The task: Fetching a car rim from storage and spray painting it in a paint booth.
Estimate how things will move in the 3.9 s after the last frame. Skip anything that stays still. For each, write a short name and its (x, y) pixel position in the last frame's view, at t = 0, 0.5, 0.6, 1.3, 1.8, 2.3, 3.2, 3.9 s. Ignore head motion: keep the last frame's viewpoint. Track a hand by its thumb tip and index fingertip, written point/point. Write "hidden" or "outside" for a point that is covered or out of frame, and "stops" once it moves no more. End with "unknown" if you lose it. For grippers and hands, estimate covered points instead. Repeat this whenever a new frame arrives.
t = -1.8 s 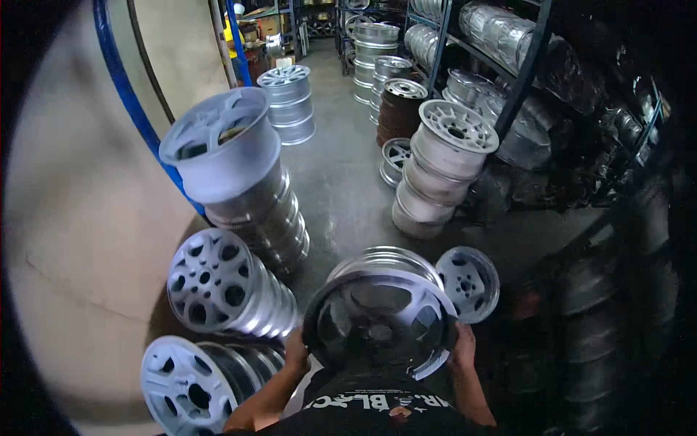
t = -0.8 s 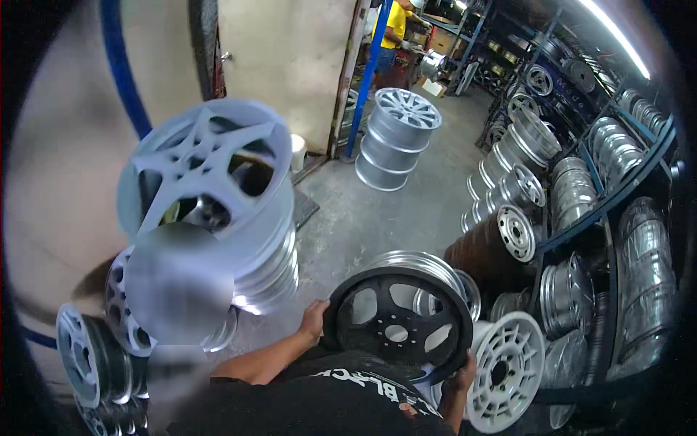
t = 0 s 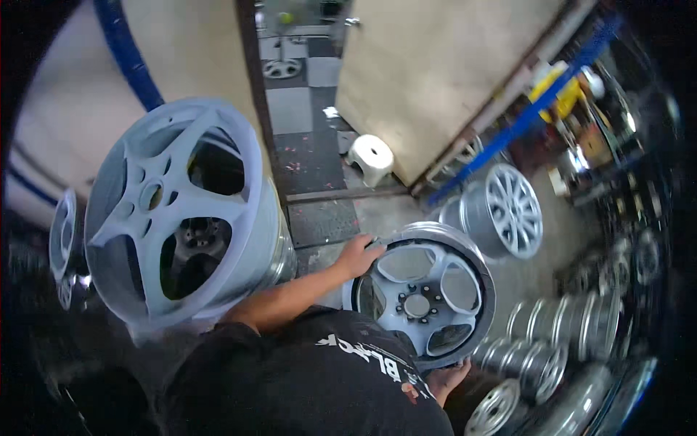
silver five-spoke car rim: (420, 295) (390, 206) (387, 188) (355, 109) (313, 72) (278, 49) (224, 44) (168, 67)
left hand: (383, 248)/(375, 241) (322, 214)/(325, 216) (320, 206)/(323, 209) (303, 119)/(300, 124) (278, 106)/(279, 108) (245, 78)/(247, 79) (219, 73)/(220, 74) (160, 104)/(164, 106)
right hand: (470, 357)/(461, 346) (465, 211)/(456, 209) (463, 191)/(459, 192) (418, 109)/(415, 111) (362, 52)/(364, 55) (320, 29)/(322, 31) (241, 18)/(243, 19) (188, 36)/(187, 38)

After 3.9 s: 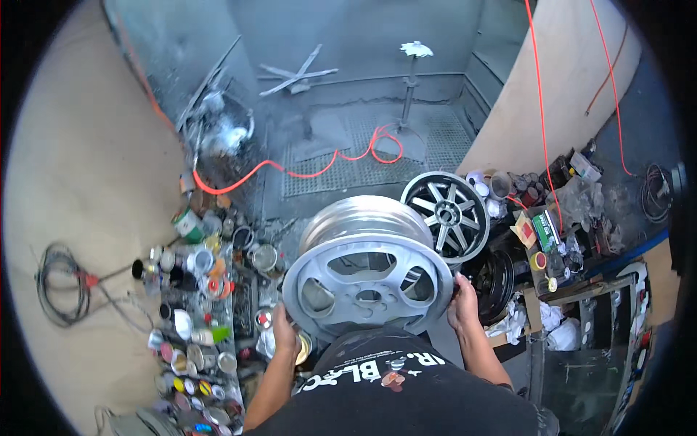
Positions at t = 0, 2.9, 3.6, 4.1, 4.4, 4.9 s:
silver five-spoke car rim: (367, 275) (420, 15) (421, 31) stops
paint spray gun with cup: (209, 112) (209, 112) (209, 112) (209, 112) (209, 112) (200, 145)
left hand: (277, 304)/(290, 301) (377, 72)/(381, 75) (371, 86)/(375, 88) (343, 182)/(335, 194) (259, 225)/(258, 235) (203, 233)/(189, 243)

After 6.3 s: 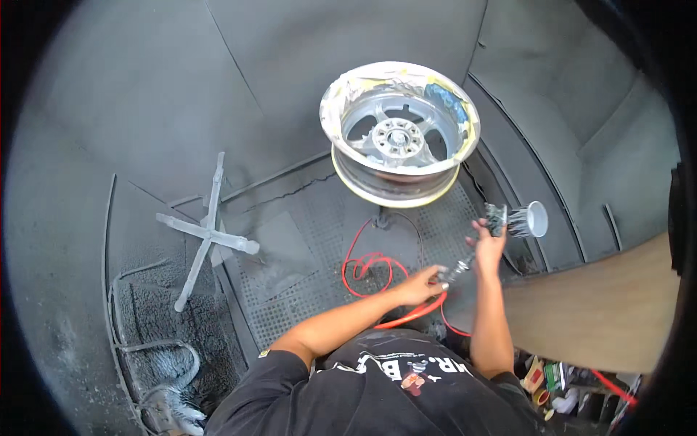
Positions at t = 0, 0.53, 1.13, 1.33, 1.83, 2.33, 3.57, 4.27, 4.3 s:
silver five-spoke car rim: (399, 134) (399, 134) (399, 134) (399, 134) (393, 109) (397, 107) (396, 124) stops
paint spray gun with cup: (505, 221) (516, 182) (512, 172) (500, 172) (474, 154) (502, 157) (491, 157) (506, 156) (507, 157)
left hand: (441, 286)/(440, 269) (375, 300)/(383, 301) (349, 252)/(352, 252) (337, 222)/(341, 223) (326, 175)/(334, 174) (332, 195)/(339, 193) (372, 235)/(378, 240) (376, 228)/(380, 234) (376, 228)/(380, 233)
right hand: (480, 225)/(494, 212) (505, 191)/(499, 170) (489, 183)/(494, 160) (481, 193)/(488, 168) (453, 165)/(458, 154) (479, 161)/(481, 146) (466, 168)/(470, 153) (479, 157)/(486, 143) (482, 157)/(489, 142)

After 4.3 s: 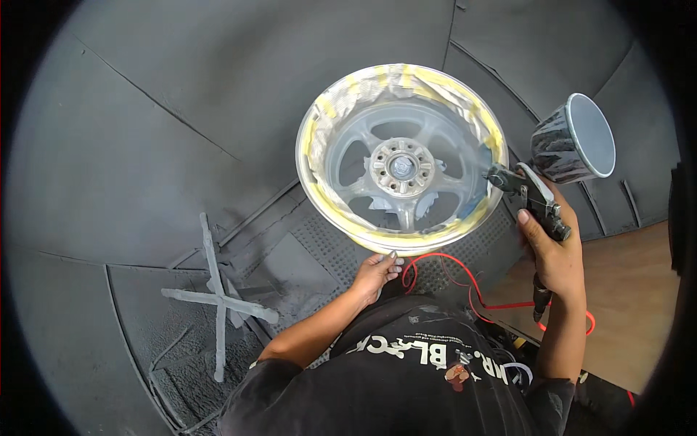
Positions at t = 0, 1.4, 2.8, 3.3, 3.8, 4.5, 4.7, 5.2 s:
paint spray gun with cup: (540, 187) (544, 186) (545, 162) (534, 208) (539, 157) (531, 209) (524, 178) (554, 176)
left hand: (393, 253)/(398, 256) (367, 251)/(374, 249) (407, 271)/(412, 268) (391, 259)/(397, 258) (370, 243)/(374, 246) (428, 263)/(437, 265) (422, 260)/(431, 263) (395, 255)/(406, 261)
right hand: (521, 213)/(523, 179) (541, 228)/(533, 191) (541, 199)/(531, 162) (529, 258)/(522, 219) (524, 194)/(520, 148) (528, 255)/(520, 217) (515, 228)/(506, 182) (549, 214)/(546, 176)

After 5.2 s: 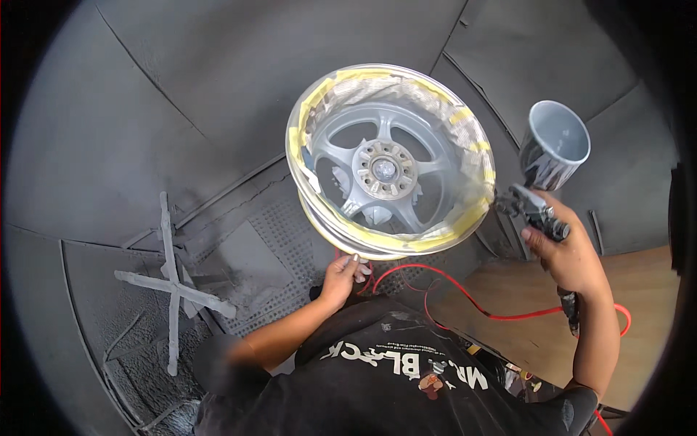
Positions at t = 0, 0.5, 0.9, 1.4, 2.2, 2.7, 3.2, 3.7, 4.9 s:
silver five-spoke car rim: (388, 165) (380, 164) (385, 173) outside stops
paint spray gun with cup: (537, 194) (518, 188) (551, 221) (470, 269) (308, 412) outside outside outside outside
left hand: (356, 256)/(366, 263) (338, 244)/(351, 254) (348, 245)/(359, 253) (339, 288)/(342, 289) (355, 392)/(354, 392) (376, 426)/(377, 423) (415, 398)/(407, 399) (325, 430)/(325, 428) (295, 362)/(293, 361)
right hand: (525, 230)/(525, 193) (501, 230)/(496, 190) (532, 240)/(542, 208) (451, 271)/(453, 256) (316, 353)/(300, 341) (201, 428)/(196, 403) (190, 430)/(189, 400) (336, 377)/(333, 363) (397, 288)/(403, 283)

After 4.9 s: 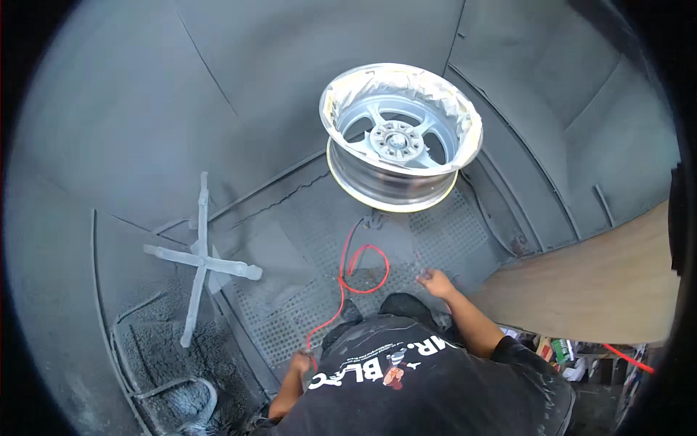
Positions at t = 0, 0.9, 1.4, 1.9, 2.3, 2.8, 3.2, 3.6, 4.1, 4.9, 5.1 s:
silver five-spoke car rim: (399, 137) (400, 137) (411, 108) (428, 96) (410, 112) (407, 153) (409, 163) stops
left hand: (310, 353)/(308, 353) (310, 174)/(326, 171) (290, 185)/(303, 177) (256, 95)/(266, 81) (274, 158)/(301, 143) (308, 184)/(314, 175) (357, 280)/(357, 274) (348, 347)/(348, 343) (358, 375)/(354, 374) outside outside
right hand: (417, 276)/(423, 273) (458, 158)/(445, 160) (457, 118)/(439, 121) (498, 65)/(460, 44) (487, 103)/(449, 96) (479, 125)/(450, 124) (456, 227)/(451, 235) (443, 301)/(448, 300) (411, 239)/(413, 247) (427, 262)/(427, 265) (398, 293)/(400, 291)

